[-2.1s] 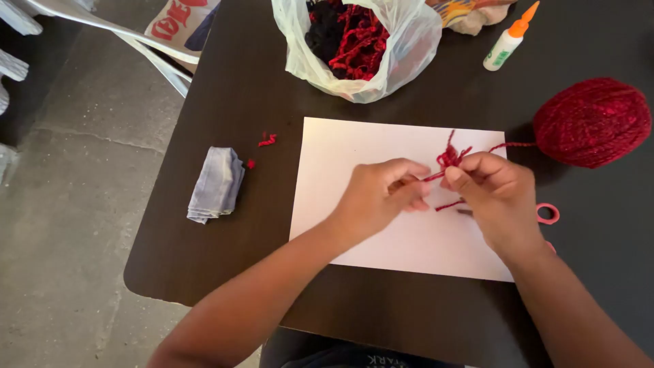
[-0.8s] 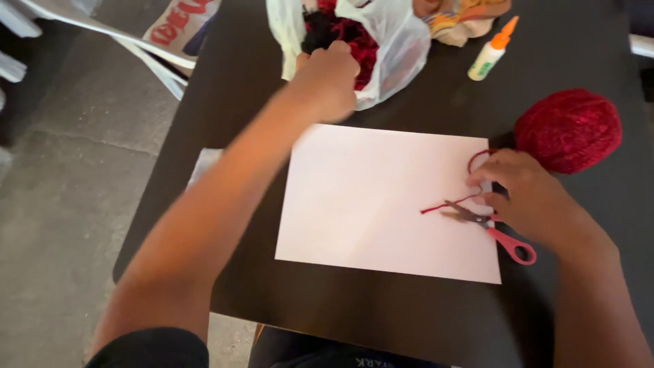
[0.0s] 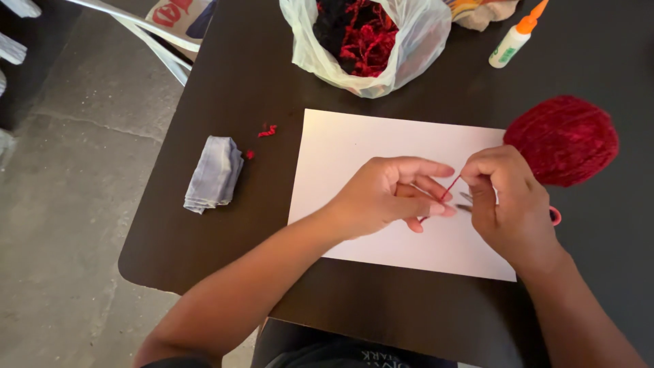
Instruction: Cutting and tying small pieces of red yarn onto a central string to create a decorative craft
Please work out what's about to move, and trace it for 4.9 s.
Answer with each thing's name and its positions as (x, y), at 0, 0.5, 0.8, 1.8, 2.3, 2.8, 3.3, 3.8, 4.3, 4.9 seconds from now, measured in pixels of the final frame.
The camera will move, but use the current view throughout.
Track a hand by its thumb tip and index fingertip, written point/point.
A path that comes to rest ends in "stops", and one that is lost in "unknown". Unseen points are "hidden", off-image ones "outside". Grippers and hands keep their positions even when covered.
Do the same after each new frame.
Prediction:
ball of red yarn: (562, 140) (558, 142) (575, 107) (588, 113) stops
small red yarn bundle: hidden hidden hidden (443, 191) (448, 208) (438, 201) (405, 134) (435, 196) (431, 176) (439, 194)
left hand: (444, 211)/(455, 176) (415, 181)/(430, 150) (296, 97)/(270, 52) (444, 221)/(466, 195) (443, 237)/(471, 217) (422, 222)/(449, 201) (412, 162)/(419, 113) (428, 206)/(450, 185) (428, 203)/(456, 164) (417, 204)/(451, 199)
right hand: (481, 170)/(473, 179) (451, 178)/(456, 150) (476, 153)/(530, 129) (441, 215)/(435, 144) (454, 183)/(443, 184) (470, 179)/(458, 161) (421, 210)/(425, 198) (438, 207)/(438, 192) (460, 200)/(444, 182) (490, 185)/(469, 186)

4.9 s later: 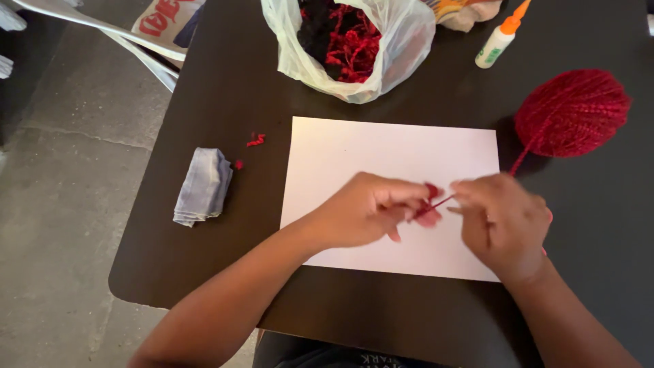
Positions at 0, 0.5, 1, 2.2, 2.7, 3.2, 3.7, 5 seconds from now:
ball of red yarn: (571, 113) (571, 113) (571, 113) (571, 113) (554, 145) (533, 154) (529, 161) (532, 171)
small red yarn bundle: (428, 199) (385, 133) (429, 199) (436, 223) (370, 114) (430, 205) (398, 133) (390, 179)
left hand: (406, 209)/(440, 204) (392, 163)/(400, 115) (418, 208)/(442, 202) (426, 239)/(456, 230) (365, 132)/(373, 80) (428, 232)/(436, 233) (391, 157)/(405, 104) (380, 171)/(392, 196)
right hand: (479, 188)/(458, 190) (404, 218)/(399, 204) (483, 177)/(471, 177) (482, 169)/(462, 165) (409, 206)/(414, 206) (477, 182)/(464, 183) (412, 210)/(414, 204) (531, 257)/(539, 220)

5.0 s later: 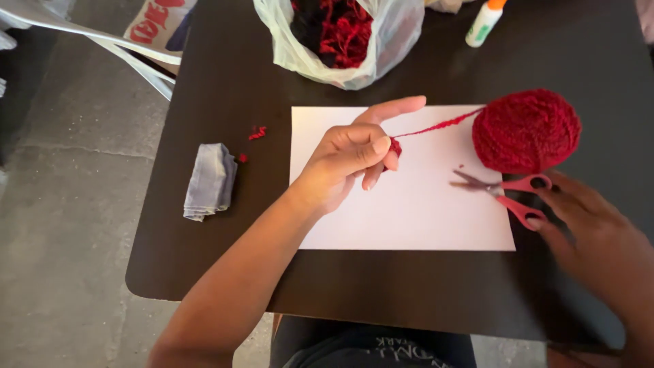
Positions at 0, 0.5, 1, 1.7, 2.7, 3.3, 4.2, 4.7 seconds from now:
ball of red yarn: (526, 131) (526, 131) (526, 131) (526, 131) (526, 131) (526, 131) (554, 98) (581, 118)
pink-handled scissors: (497, 189) (501, 195) (493, 244) (455, 208) (457, 206) (502, 223) stops
small red yarn bundle: (393, 149) (398, 159) (395, 152) (408, 163) (406, 168) (351, 120) (331, 113) (365, 134)
left hand: (383, 142)/(396, 166) (392, 160)/(399, 185) (386, 150)/(398, 172) (400, 164)/(412, 182) (407, 163)/(405, 175) (338, 93)/(353, 104) (314, 83)/(332, 96) (359, 100)/(379, 113)
right hand: (533, 222)/(538, 185) (537, 223)/(534, 190) (489, 292)/(475, 260) (443, 248)/(428, 257) (431, 252)/(423, 245) (560, 209)/(534, 208) (428, 137)/(433, 93) (441, 144)/(447, 158)

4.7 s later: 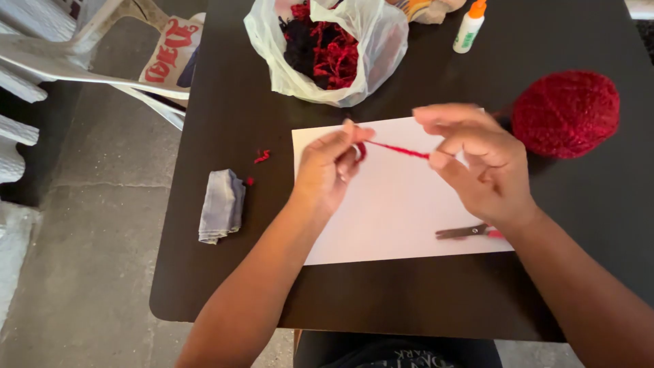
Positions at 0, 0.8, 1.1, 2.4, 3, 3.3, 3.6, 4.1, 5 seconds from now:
small red yarn bundle: (359, 150) (395, 165) (394, 172) (406, 184) (403, 169) (395, 162) (399, 154) (395, 157) (393, 153)
left hand: (349, 119)/(370, 129) (390, 146)/(402, 159) (388, 151)/(398, 160) (404, 159)/(418, 170) (396, 146)/(410, 157) (389, 142)/(402, 151) (389, 135)/(406, 145) (391, 139)/(404, 148) (396, 145)/(397, 149)
right hand: (427, 155)/(435, 167) (422, 165)/(424, 144) (435, 138)/(408, 150) (417, 174)/(405, 152) (427, 149)/(423, 128) (388, 184)/(411, 159) (382, 165)/(387, 167) (403, 164)/(399, 167) (414, 164)/(425, 152)

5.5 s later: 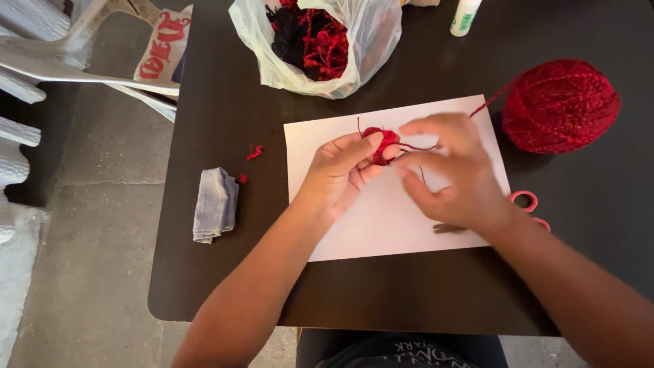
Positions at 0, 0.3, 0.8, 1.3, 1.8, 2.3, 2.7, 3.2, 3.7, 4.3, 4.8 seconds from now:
pink-handled scissors: (482, 223) (482, 223) (484, 224) (478, 219) (435, 193) (438, 192) (453, 188) (470, 213) (463, 216) stops
small red yarn bundle: (382, 145) (380, 149) (370, 151) (370, 150) (371, 156) (377, 166) (377, 168) (374, 151) (377, 144) (383, 147) (372, 139)
left hand: (384, 133)/(381, 140) (383, 144)/(383, 146) (374, 147)/(379, 148) (373, 146)/(378, 148) (377, 152)/(383, 153) (382, 165)/(390, 165) (382, 165)/(390, 165) (377, 147)/(384, 149) (381, 142)/(391, 142) (383, 142)/(391, 145) (369, 135)/(385, 132)
right hand: (403, 163)/(402, 165) (407, 163)/(405, 162) (532, 226)/(524, 197) (524, 242)/(533, 223) (475, 224)/(462, 252) (479, 224)/(473, 251) (474, 230)/(490, 248) (521, 245)/(522, 226) (395, 149)/(391, 144) (401, 148)/(401, 153) (406, 143)/(397, 143)

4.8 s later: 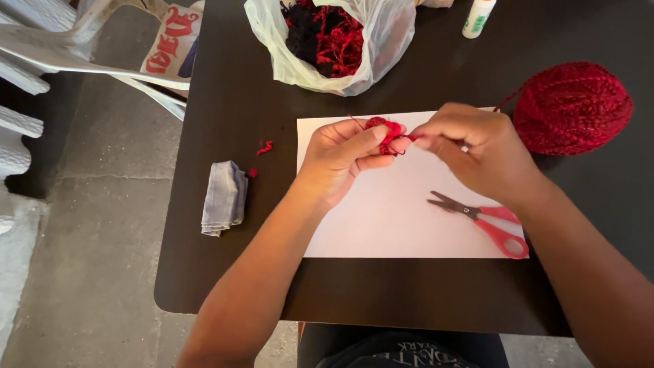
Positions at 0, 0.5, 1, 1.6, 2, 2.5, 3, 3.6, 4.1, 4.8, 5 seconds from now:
small red yarn bundle: (384, 134) (382, 132) (392, 142) (388, 143) (392, 141) (396, 143) (400, 151) (397, 148) (390, 144) stops
left hand: (382, 129)/(396, 128) (380, 128)/(389, 126) (391, 137)/(399, 141) (395, 144)/(393, 147) (396, 138)/(398, 140) (399, 143)/(401, 141) (404, 151)/(408, 152) (402, 149)/(404, 151) (398, 146)/(397, 150) (396, 137)/(397, 145) (394, 136)/(391, 145)
right hand: (418, 138)/(409, 138) (425, 147)/(407, 141) (416, 137)/(420, 132) (424, 118)/(428, 114) (424, 139)/(421, 135) (408, 148)/(415, 150) (417, 155)/(403, 134) (415, 144)/(403, 136) (414, 123)/(428, 120) (416, 145)/(420, 146) (418, 142)/(419, 147)

